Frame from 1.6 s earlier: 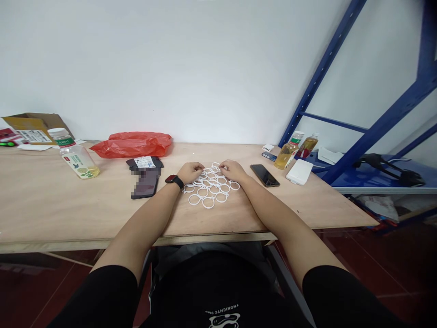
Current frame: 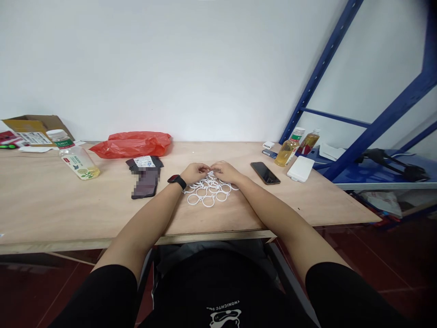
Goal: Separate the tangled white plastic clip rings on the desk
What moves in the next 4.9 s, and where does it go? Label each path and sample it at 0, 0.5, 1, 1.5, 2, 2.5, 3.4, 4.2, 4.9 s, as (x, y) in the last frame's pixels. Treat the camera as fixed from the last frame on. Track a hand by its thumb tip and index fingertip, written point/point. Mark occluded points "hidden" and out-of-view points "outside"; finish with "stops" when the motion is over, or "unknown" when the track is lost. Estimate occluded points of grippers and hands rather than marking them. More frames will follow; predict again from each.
white plastic clip ring: hidden (210, 171) (209, 167) (209, 166) (209, 167) (209, 168) (210, 168) (209, 164) (193, 165)
left hand: (207, 175)/(210, 170) (207, 172)/(209, 169) (210, 165)/(209, 165) (212, 165)/(209, 166) (211, 165)/(209, 166) (212, 166)/(208, 167) (212, 167)/(210, 167) (210, 162)/(208, 161) (190, 165)/(193, 162)
right hand: (215, 173)/(208, 171) (211, 173)/(207, 172) (211, 166)/(209, 167) (210, 166)/(209, 167) (210, 166)/(210, 169) (209, 166)/(209, 169) (213, 165)/(210, 166) (212, 163)/(209, 163) (220, 169)/(214, 168)

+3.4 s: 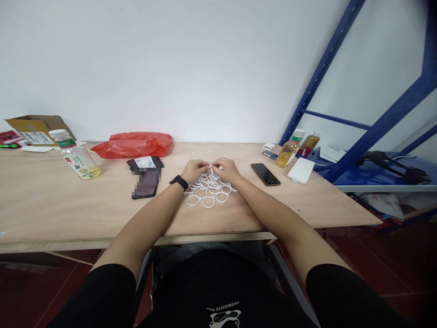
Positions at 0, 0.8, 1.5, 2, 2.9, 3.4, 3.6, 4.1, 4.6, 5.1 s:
white plastic clip ring: (210, 169) (209, 165) (193, 166) hidden hidden hidden hidden hidden hidden hidden
white plastic clip ring: hidden hidden hidden (215, 172) (213, 170) (212, 169) (211, 170) (211, 169) (197, 162) (195, 163)
left hand: (213, 168)/(210, 167) (211, 163)/(208, 162) (190, 166)/(193, 163) (193, 165)/(196, 162) (209, 167)/(211, 167) (212, 168)/(212, 167) (212, 168)/(212, 167) (212, 167)/(212, 168) (195, 159)/(196, 158) (192, 166)/(193, 164)
right hand: (213, 166)/(210, 167) (212, 163)/(209, 164) (220, 170)/(214, 169) (219, 171)/(215, 172) (218, 169)/(215, 168) (215, 166)/(212, 166) (213, 167)/(211, 167) (213, 167)/(212, 168) (223, 162)/(220, 161) (227, 171)/(223, 171)

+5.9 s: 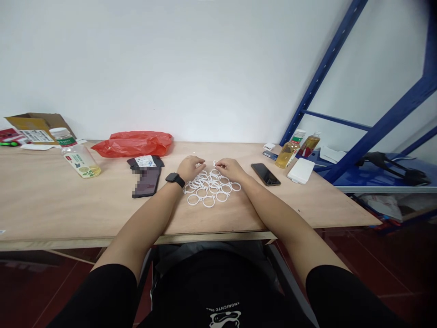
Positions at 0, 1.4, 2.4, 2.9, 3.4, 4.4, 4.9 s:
white plastic clip ring: (215, 165) (211, 164) (191, 163) (189, 163) (188, 162) hidden hidden
white plastic clip ring: hidden hidden (226, 172) (227, 167) (216, 168) (211, 166) (209, 166)
left hand: (205, 165)/(205, 163) (212, 164)/(214, 163) (189, 167)/(190, 163) (194, 162)/(195, 158) (215, 174)/(218, 164) (211, 167)/(211, 165) (208, 163)/(208, 164)
right hand: (216, 167)/(214, 168) (213, 163)/(212, 164) (226, 171)/(228, 171) (230, 166)/(231, 168) (215, 165)/(216, 165) (213, 166)/(211, 166) (213, 164)/(210, 164)

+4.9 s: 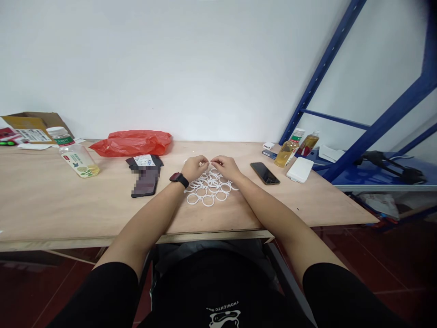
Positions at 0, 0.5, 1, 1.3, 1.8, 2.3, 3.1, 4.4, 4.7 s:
white plastic clip ring: (209, 165) (189, 162) hidden hidden hidden hidden hidden hidden hidden
white plastic clip ring: hidden hidden (215, 174) (217, 170) (210, 165) (211, 164) (189, 162) hidden hidden
white plastic clip ring: hidden hidden hidden hidden hidden hidden (212, 177) (211, 166) (210, 164)
left hand: (208, 163)/(208, 163) (189, 163)/(190, 163) (189, 164)/(190, 161) (200, 164)/(201, 162) (210, 165)/(211, 165) (211, 162)/(212, 163) (186, 162)/(189, 160) (210, 163)/(210, 165) (210, 162)/(210, 161)
right hand: (213, 163)/(210, 163) (214, 171)/(210, 170) (218, 172)/(213, 173) (219, 169)/(216, 169) (213, 165)/(209, 164) (212, 161)/(211, 161) (215, 178)/(211, 178) (212, 162)/(210, 163) (212, 161)/(210, 161)

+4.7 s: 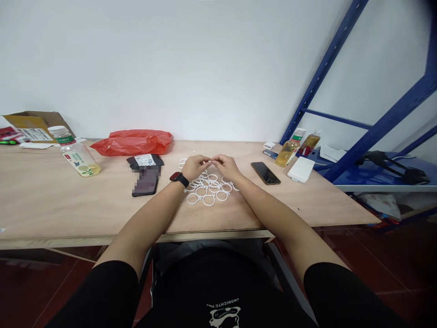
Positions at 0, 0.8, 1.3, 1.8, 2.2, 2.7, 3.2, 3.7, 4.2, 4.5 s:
white plastic clip ring: (210, 163) (194, 160) hidden hidden hidden hidden hidden hidden hidden hidden
white plastic clip ring: hidden (225, 173) (217, 170) (214, 168) (202, 160) (196, 161) hidden hidden hidden hidden
white plastic clip ring: hidden hidden hidden hidden hidden (205, 171) (207, 166) (207, 165) (194, 162) (196, 163)
left hand: (210, 162)/(210, 161) (195, 160)/(196, 157) (214, 166)/(214, 166) (213, 162)/(212, 164) (202, 158)/(203, 158) (195, 163)/(197, 161) (204, 164)/(204, 162) (208, 164)/(209, 164) (191, 159)/(192, 158) (192, 162)/(192, 160)
right hand: (212, 161)/(210, 160) (221, 175)/(229, 176) (215, 164)/(215, 165) (212, 162)/(213, 163) (211, 164)/(209, 162) (208, 173)/(207, 174) (210, 169)/(208, 169) (209, 165)/(206, 163) (208, 173)/(206, 171) (207, 176)/(203, 175)

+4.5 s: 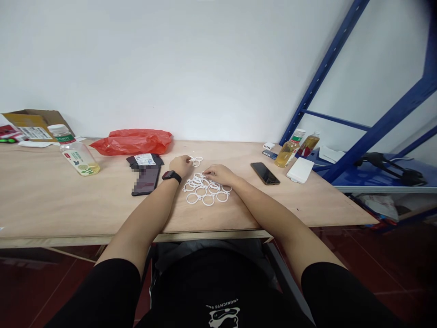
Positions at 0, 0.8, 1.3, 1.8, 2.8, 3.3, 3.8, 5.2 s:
white plastic clip ring: (205, 175) (207, 172) (208, 173) (209, 165) hidden hidden hidden hidden
white plastic clip ring: hidden hidden hidden (205, 175) (206, 175) (208, 168) (209, 165) hidden
left hand: (191, 161)/(191, 160) (205, 173)/(207, 173) (207, 174)/(207, 173) (208, 164)/(209, 164) (200, 166)/(200, 165) (207, 166)/(207, 166) (207, 164)/(209, 165) (207, 169)/(207, 168)
right hand: (207, 176)/(202, 174) (213, 175)/(206, 170) (211, 172)/(208, 172) (211, 164)/(209, 165) (209, 176)/(208, 177) (210, 167)/(209, 168) (210, 164)/(209, 165) (217, 176)/(216, 176)

